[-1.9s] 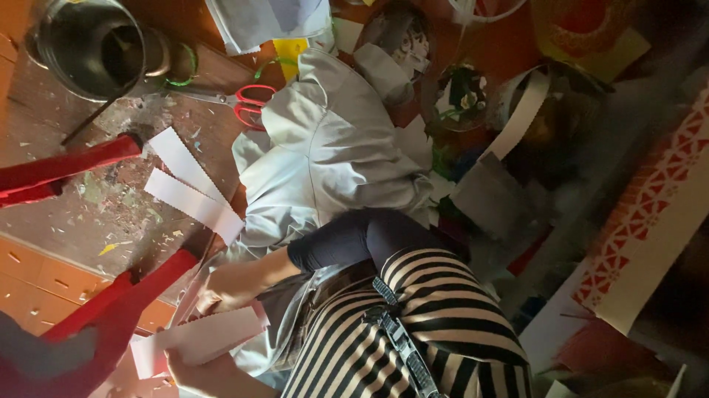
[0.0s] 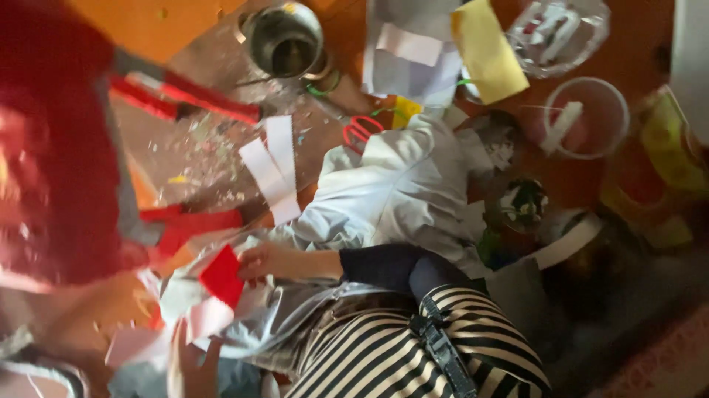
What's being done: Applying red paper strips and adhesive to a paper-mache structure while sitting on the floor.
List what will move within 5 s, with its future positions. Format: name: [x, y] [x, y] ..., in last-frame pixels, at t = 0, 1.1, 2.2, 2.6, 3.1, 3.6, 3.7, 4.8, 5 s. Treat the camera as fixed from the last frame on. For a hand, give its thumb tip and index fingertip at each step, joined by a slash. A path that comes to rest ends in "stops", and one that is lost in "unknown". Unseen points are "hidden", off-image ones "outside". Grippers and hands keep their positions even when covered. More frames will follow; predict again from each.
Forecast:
long red paper strip with white back: [219, 282] [199, 295] [174, 369] [229, 365] [221, 328] [229, 318] [227, 317] [232, 301] [238, 246]
right hand: [240, 276]/[238, 279] [214, 289]/[213, 293] [229, 323]/[222, 328] [335, 292]/[306, 305] [365, 144]/[360, 152] [221, 295]/[197, 272] [218, 293]/[194, 281] [186, 254]/[176, 263] [187, 163]/[190, 168]

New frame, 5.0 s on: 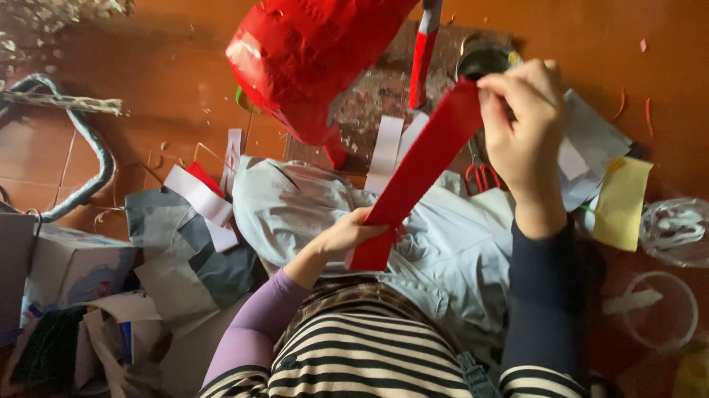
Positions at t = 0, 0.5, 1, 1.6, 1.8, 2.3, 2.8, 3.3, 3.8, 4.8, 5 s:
red-handled scissors: [477, 166] [477, 166] [477, 166] [477, 166] [477, 166] [504, 149] [454, 169] [440, 157] [453, 181] [403, 204] [409, 209]
long red paper strip with white back: [415, 171] [409, 178] [404, 180] [395, 192] [398, 196] [396, 198] [399, 205] [406, 224] [406, 223] [414, 185] [411, 194]
left hand: [389, 228]/[402, 223] [398, 169]/[425, 184] [402, 168]/[420, 176] [392, 165]/[415, 175] [395, 166]/[414, 178] [394, 169]/[412, 179] [395, 174]/[417, 186] [422, 213]/[428, 228] [421, 210]/[425, 226] [408, 182]/[429, 189] [412, 193]/[423, 198]
right hand: [490, 89]/[489, 92] [432, 180]/[429, 172] [406, 223]/[398, 210] [415, 221]/[416, 241] [476, 198]/[474, 199] [511, 196]/[518, 174] [477, 247]/[456, 239] [475, 231]/[440, 241] [457, 234]/[450, 242] [411, 239]/[408, 218] [409, 244]/[410, 225]

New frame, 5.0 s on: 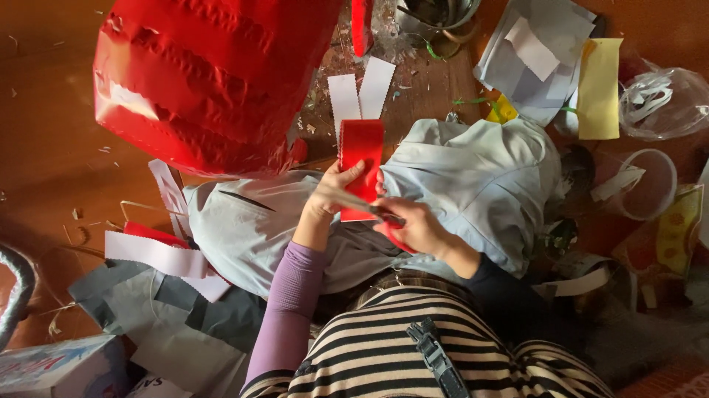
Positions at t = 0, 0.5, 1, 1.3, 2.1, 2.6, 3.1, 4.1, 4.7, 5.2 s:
red-handled scissors: [374, 211] [435, 214] [430, 201] [432, 172] [464, 105] stops
long red paper strip with white back: [361, 164] [356, 174] [378, 185] [371, 177] [363, 143] [363, 157] [364, 153] [426, 110] [405, 111] [405, 111]
thin glue brush: [417, 19] [417, 19] [417, 19] [417, 19] [417, 19] [417, 19] [417, 19] [417, 19] [422, 32] [408, 76]
short red paper strip with white back: hidden hidden hidden hidden hidden hidden hidden hidden [345, 149] [323, 136]
left hand: [362, 163]/[375, 162] [324, 160]/[370, 169] [359, 170]/[382, 194] [355, 164]/[381, 184] [368, 158]/[372, 144] [343, 144]/[369, 152] [367, 167]/[374, 164] [411, 102]/[416, 91] [331, 158]/[332, 148] [313, 141]/[313, 144]
right hand: [380, 222]/[375, 204] [459, 235]/[420, 222] [464, 211]/[421, 219] [441, 177]/[422, 183] [373, 152]/[379, 142] [392, 147]/[382, 140] [376, 148]/[388, 114] [463, 63]/[460, 65] [425, 61]/[427, 55] [422, 108]/[419, 101]

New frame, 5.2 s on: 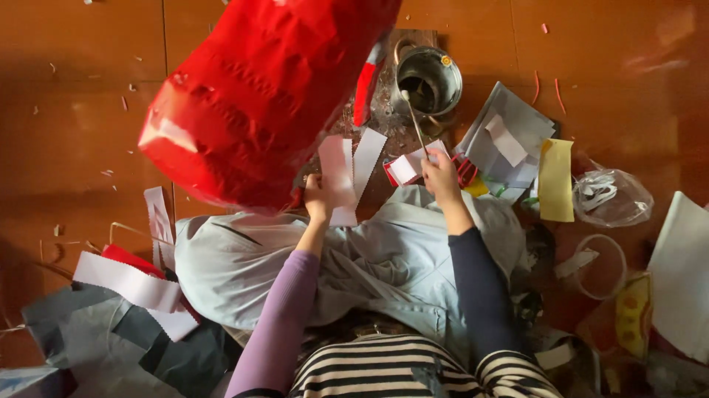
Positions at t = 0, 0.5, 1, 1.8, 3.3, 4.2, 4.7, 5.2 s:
thin glue brush: [418, 129] [340, 182] [348, 201] [337, 171] [411, 106] stops
short red paper strip with white back: [336, 171] [338, 188] [330, 174] [327, 164] [337, 196] [342, 207] [327, 248] [332, 215]
red paper-mache horse: [271, 88] [271, 88] [271, 88] [271, 88] [271, 88] [214, 71] [227, 94] [227, 94]
left hand: [326, 174]/[325, 177] [324, 180]/[324, 180] [328, 184]/[336, 184] [323, 183]/[335, 184] [323, 196]/[333, 200] [274, 220]/[263, 209] [320, 268]/[303, 239] [289, 239]/[294, 227]
right hand: [426, 157]/[424, 151] [359, 196]/[349, 181] [367, 228]/[360, 212] [354, 198]/[348, 180] [352, 206]/[338, 201] [349, 201]/[347, 193] [333, 224]/[330, 217] [348, 212]/[346, 201]

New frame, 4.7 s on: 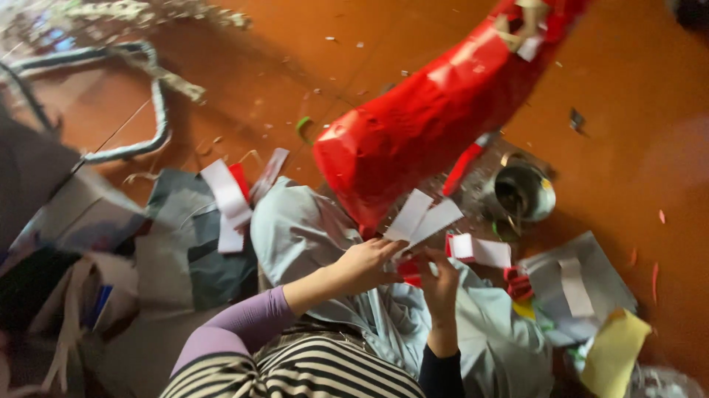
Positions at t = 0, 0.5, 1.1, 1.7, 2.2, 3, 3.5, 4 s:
short red paper strip with white back: [410, 269] [453, 225] [555, 68] [555, 64] [545, 77] [550, 73] [553, 80] hidden
red paper-mache horse: [427, 116] [427, 116] [427, 116] [455, 135] [454, 140] [469, 135] [477, 141] [490, 125]
left hand: [399, 276]/[401, 246] [426, 209]/[435, 204] outside/[537, 1] outside/[557, 11] [545, 4]/[550, 8] [538, 5]/[567, 14] [538, 24]/[560, 23] [503, 49]/[508, 30]
right hand: [424, 257]/[425, 252] [456, 240]/[461, 232] [611, 86]/[605, 81] [604, 83]/[601, 82] [599, 98]/[642, 62] [579, 111]/[610, 76] [577, 111]/[612, 79] [563, 138]/[596, 120]

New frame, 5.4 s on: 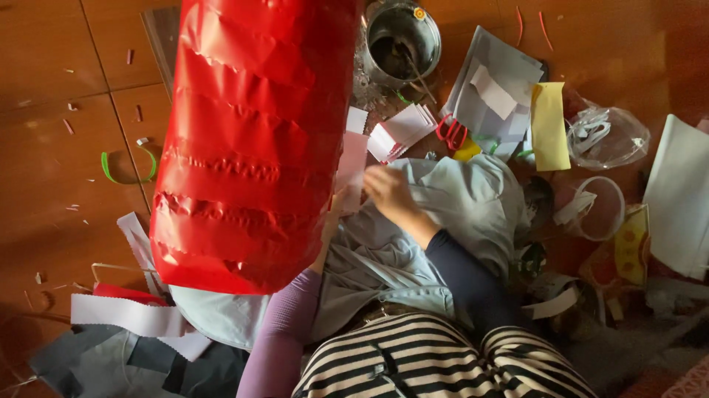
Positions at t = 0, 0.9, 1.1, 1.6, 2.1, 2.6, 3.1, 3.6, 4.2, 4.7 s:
thin glue brush: [419, 77] [380, 136] [358, 172] [364, 192] [374, 178] [357, 156] [389, 132] [435, 98] stops
short red paper strip with white back: [351, 171] [337, 190] [342, 179] [341, 186] [338, 172] [337, 174] [338, 168] [352, 192] [375, 226] outside
left hand: [345, 174]/[357, 170] [336, 175]/[341, 171] [334, 182]/[337, 178] [333, 185]/[334, 188] [332, 183]/[334, 195] [322, 183]/[333, 179] [332, 185]/[340, 181] [334, 193]/[353, 191] [357, 258]/[357, 252] outside
right hand: [369, 180]/[369, 173] [410, 164]/[400, 164] [386, 183]/[378, 173] [393, 216]/[382, 204] [400, 209]/[394, 194] [385, 188]/[368, 169] [421, 139]/[418, 124] [367, 202]/[359, 201] [393, 200]/[393, 186] outside

